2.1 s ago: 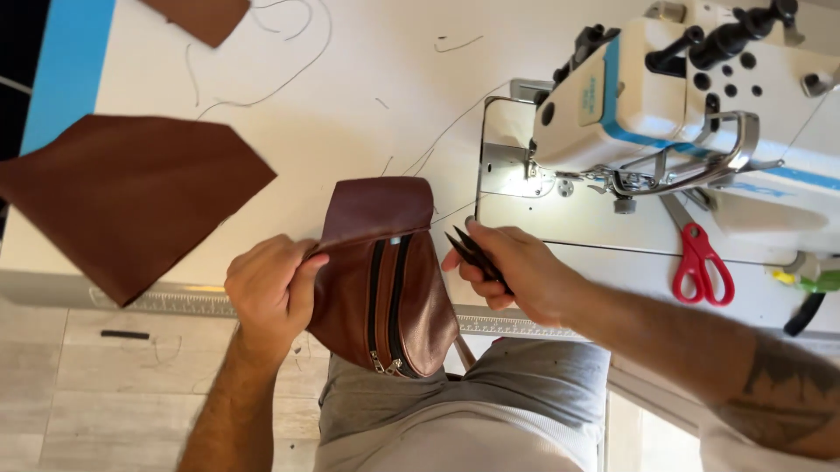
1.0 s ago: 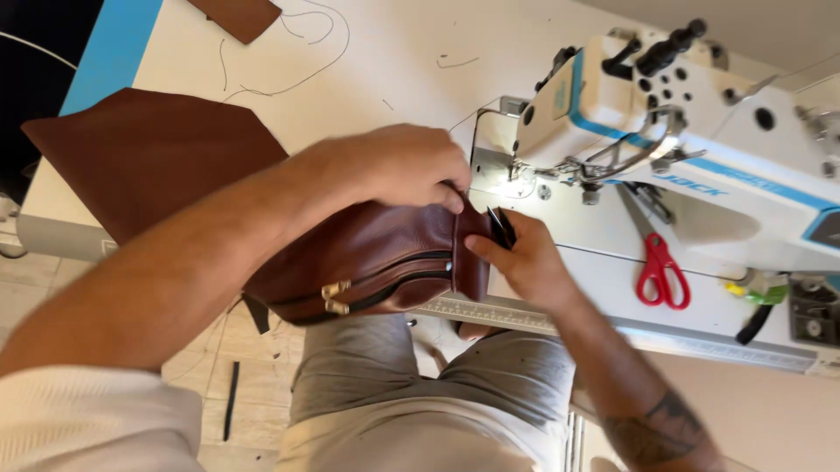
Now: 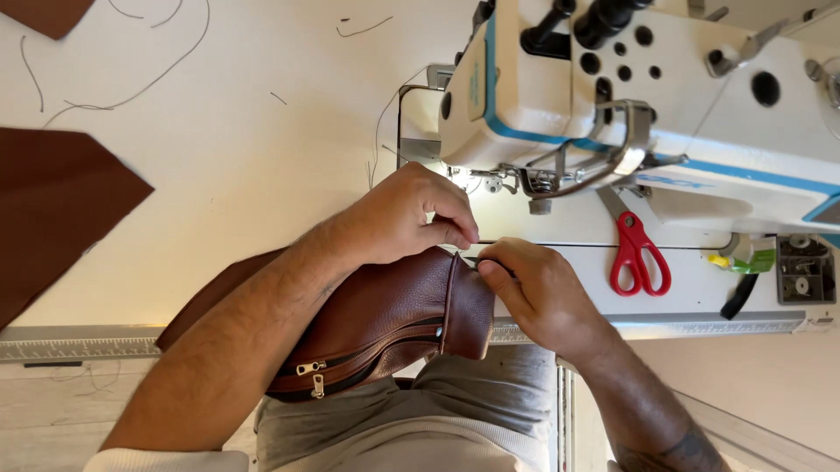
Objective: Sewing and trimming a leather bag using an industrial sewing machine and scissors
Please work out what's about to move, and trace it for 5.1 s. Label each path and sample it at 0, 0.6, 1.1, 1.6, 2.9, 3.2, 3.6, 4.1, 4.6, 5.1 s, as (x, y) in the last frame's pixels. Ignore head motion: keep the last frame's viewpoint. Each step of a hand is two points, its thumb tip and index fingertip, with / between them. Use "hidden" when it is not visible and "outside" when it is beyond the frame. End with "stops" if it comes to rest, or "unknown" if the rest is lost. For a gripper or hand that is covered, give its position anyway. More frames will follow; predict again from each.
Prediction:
brown leather zippered bag: (367, 315) (362, 316) (358, 316) (356, 330) (377, 445) outside outside (305, 300) (286, 294) (286, 294)
black thread snips: (491, 264) (485, 263) (501, 242) (517, 223) (516, 212) stops
large brown leather panel: (55, 210) (55, 210) (55, 210) (55, 210) (55, 210) (55, 210) (55, 210) (55, 210) (55, 210) outside
left hand: (476, 247)/(480, 244) (480, 245)/(482, 245) (470, 223)/(473, 224) (441, 293)/(445, 278) outside/(298, 449) (289, 465)/(314, 420) outside/(218, 443) (96, 333)/(90, 316) outside outside
right hand: (485, 260)/(476, 264) (464, 260)/(469, 269) (481, 254)/(481, 267) (508, 232)/(524, 211) (442, 442)/(433, 419) outside/(387, 453) (465, 453)/(425, 415) (384, 221)/(386, 199) (447, 360)/(447, 348) (454, 380)/(449, 366)

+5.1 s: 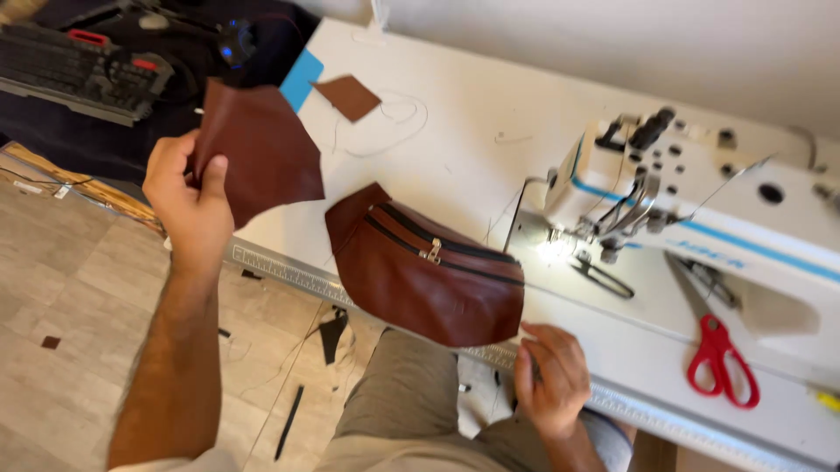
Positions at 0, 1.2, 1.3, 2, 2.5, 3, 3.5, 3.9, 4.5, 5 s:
brown leather zippered bag: (427, 273) (427, 273) (427, 273) (427, 273) (437, 291) (441, 300) (440, 309) (435, 293) (436, 287) (441, 269)
large brown leather panel: (260, 151) (277, 187) stops
small brown leather piece: (348, 97) (358, 95) (363, 97) (529, 429) (573, 467) (532, 410) (524, 338) (510, 330) (505, 313) (522, 295)
left hand: (218, 162)/(210, 133) (352, 112)/(326, 80) (352, 110)/(342, 89) (475, 406)/(511, 372) (498, 284)/(487, 255) (496, 327)/(519, 286) (508, 325)/(528, 295) (503, 278)/(527, 265) (513, 282)/(526, 274) (519, 266)/(533, 260)
right hand: (524, 346)/(522, 342) (499, 347)/(508, 345) (502, 344)/(509, 343) (533, 424)/(529, 410) (609, 452)/(607, 433) (544, 388)/(558, 382) (536, 320)/(547, 323) (526, 311)/(538, 318) (516, 315)/(528, 313) (592, 294)/(606, 277)

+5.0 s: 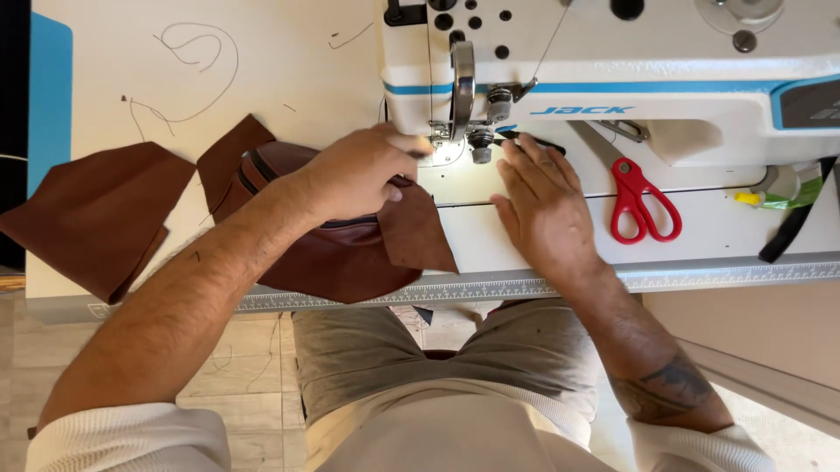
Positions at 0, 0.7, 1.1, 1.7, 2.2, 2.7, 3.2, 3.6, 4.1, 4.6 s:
brown leather zippered bag: (325, 233) (317, 224) (308, 239) (337, 233) (336, 231) (333, 228) (334, 211) (335, 199) (334, 188) (333, 185)
small brown leather piece: (416, 229) (395, 215) (394, 216) (419, 218) (410, 213) (408, 222) (413, 201) (412, 191) (413, 182) (412, 184)
left hand: (401, 198)/(414, 184) (401, 118)/(410, 51) (367, 195)/(353, 186) (411, 177)/(402, 184) (413, 178)/(407, 167) (411, 185)/(410, 171) (415, 170)/(417, 139) (420, 160)/(418, 124) (421, 127)/(416, 121) (425, 136)/(423, 108)
right hand: (487, 199)/(494, 173) (430, 243)/(413, 218) (417, 272)/(405, 228) (414, 258)/(420, 239) (401, 248)/(408, 229) (409, 287)/(422, 224) (426, 251)/(438, 193) (425, 240)/(434, 182) stops

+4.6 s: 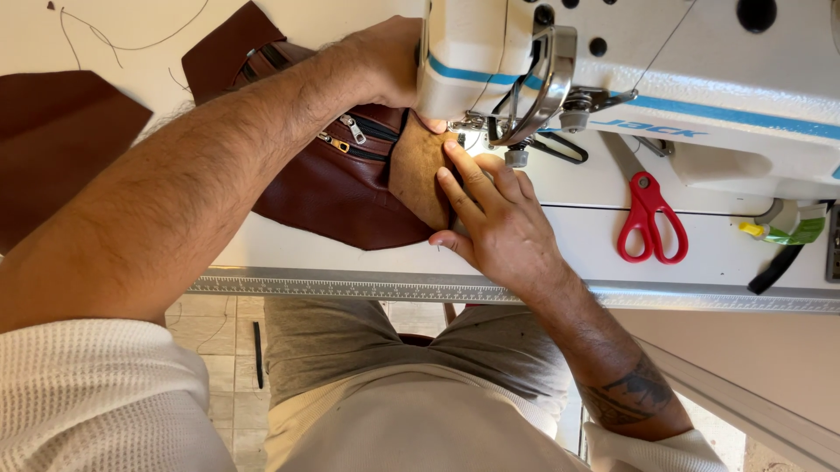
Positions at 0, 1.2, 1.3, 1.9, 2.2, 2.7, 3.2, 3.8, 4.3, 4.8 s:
brown leather zippered bag: (328, 160) (326, 160) (325, 161) (330, 161) (332, 158) (256, 137) (312, 147) (317, 137) (310, 135) (307, 144)
small brown leather piece: (420, 170) (419, 167) (418, 167) (419, 172) (422, 173) (431, 171) (436, 162) (439, 157) (442, 173) (438, 170)
left hand: (440, 115)/(441, 80) (434, 118)/(441, 97) (433, 116)/(438, 100) (441, 122)/(441, 95) (442, 123)/(439, 98) (415, 151)/(415, 140) (441, 228)/(447, 192) (449, 181)/(444, 159) (436, 179)/(446, 155) (435, 188)/(445, 162)
right hand: (427, 241)/(445, 171) (424, 233)/(444, 162) (424, 234)/(445, 163) (426, 236)/(446, 166) (428, 236)/(446, 166) (471, 236)/(471, 221) (464, 230)/(458, 206) (463, 202)/(459, 167) stops

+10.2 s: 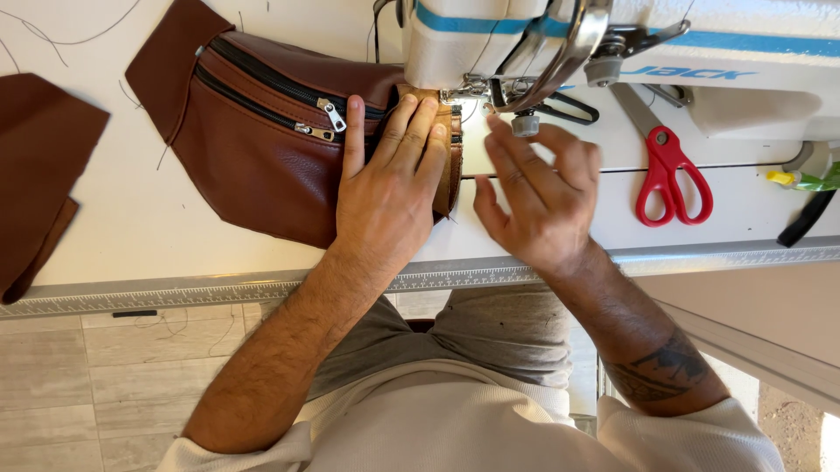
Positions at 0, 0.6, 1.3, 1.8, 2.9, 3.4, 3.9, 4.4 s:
brown leather zippered bag: (282, 134) (279, 126) (276, 122) (276, 119) (276, 114) (275, 113) (273, 102) (272, 101)
small brown leather piece: (444, 155) (444, 152) (442, 152) (442, 149) (438, 139) (442, 142) (443, 131) (443, 131)
left hand: (426, 155)/(441, 123) (420, 146)/(439, 118) (419, 138)/(437, 115) (419, 138)/(438, 112) (422, 164)/(437, 122) (426, 158)/(441, 127) (428, 147)/(438, 109) (428, 146)/(439, 111)
right hand: (483, 168)/(494, 132) (483, 165)/(500, 122) (480, 163)/(504, 118) (487, 164)/(505, 121) (464, 180)/(455, 161) (488, 165)/(497, 127) (489, 164)/(503, 123) (489, 163)/(503, 124)

